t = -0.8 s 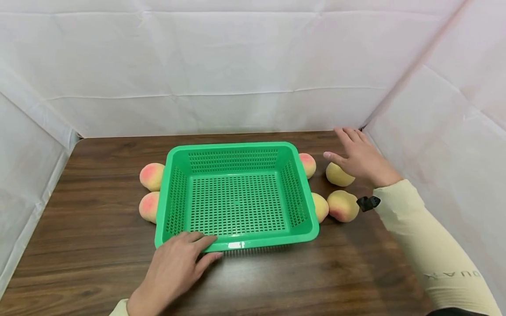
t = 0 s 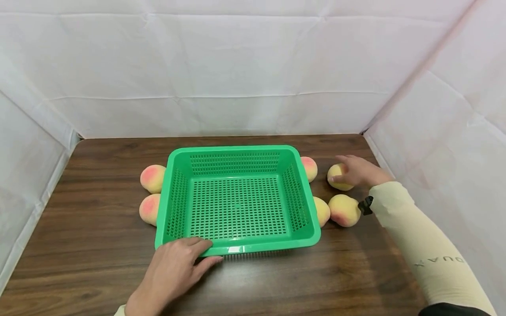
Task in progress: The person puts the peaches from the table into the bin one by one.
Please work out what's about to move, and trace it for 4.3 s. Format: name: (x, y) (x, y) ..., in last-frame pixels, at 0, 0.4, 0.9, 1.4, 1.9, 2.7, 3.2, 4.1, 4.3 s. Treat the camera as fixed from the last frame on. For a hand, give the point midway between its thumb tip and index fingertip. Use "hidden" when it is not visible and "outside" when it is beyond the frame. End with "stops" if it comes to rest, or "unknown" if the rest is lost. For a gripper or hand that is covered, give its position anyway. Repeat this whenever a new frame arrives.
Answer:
yellow-pink peach: (340, 177) (338, 177) (337, 177) (337, 177) (339, 171) (341, 166) (343, 162) (334, 158) (330, 157)
right hand: (331, 168) (328, 173) (329, 176) (329, 175) (331, 171) (334, 168) (336, 165) (327, 161) (324, 160)

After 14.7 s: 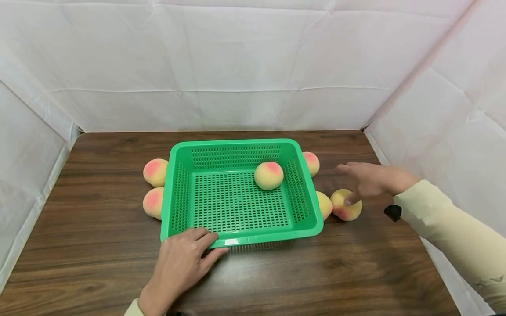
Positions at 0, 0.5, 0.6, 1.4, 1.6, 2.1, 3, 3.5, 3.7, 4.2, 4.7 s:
yellow-pink peach: (346, 205) (346, 205) (346, 205) (339, 205) (339, 204) (339, 202) (346, 188) (347, 182) (345, 180) (339, 173) (332, 169)
right hand: (337, 187) (332, 204) (330, 206) (332, 209) (332, 208) (334, 205) (341, 192) (343, 186) (341, 183) (335, 176) (328, 172)

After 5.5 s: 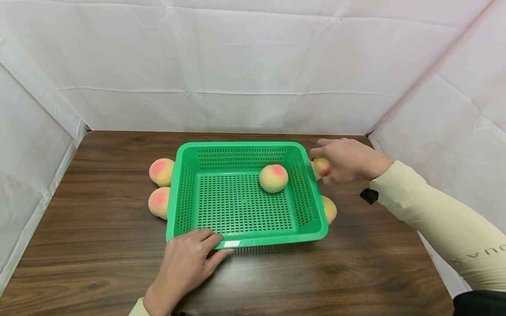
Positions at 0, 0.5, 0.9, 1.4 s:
yellow-pink peach: (323, 167) (312, 163) (302, 160) (290, 158)
right hand: (321, 171) (311, 168) (302, 166) (293, 164)

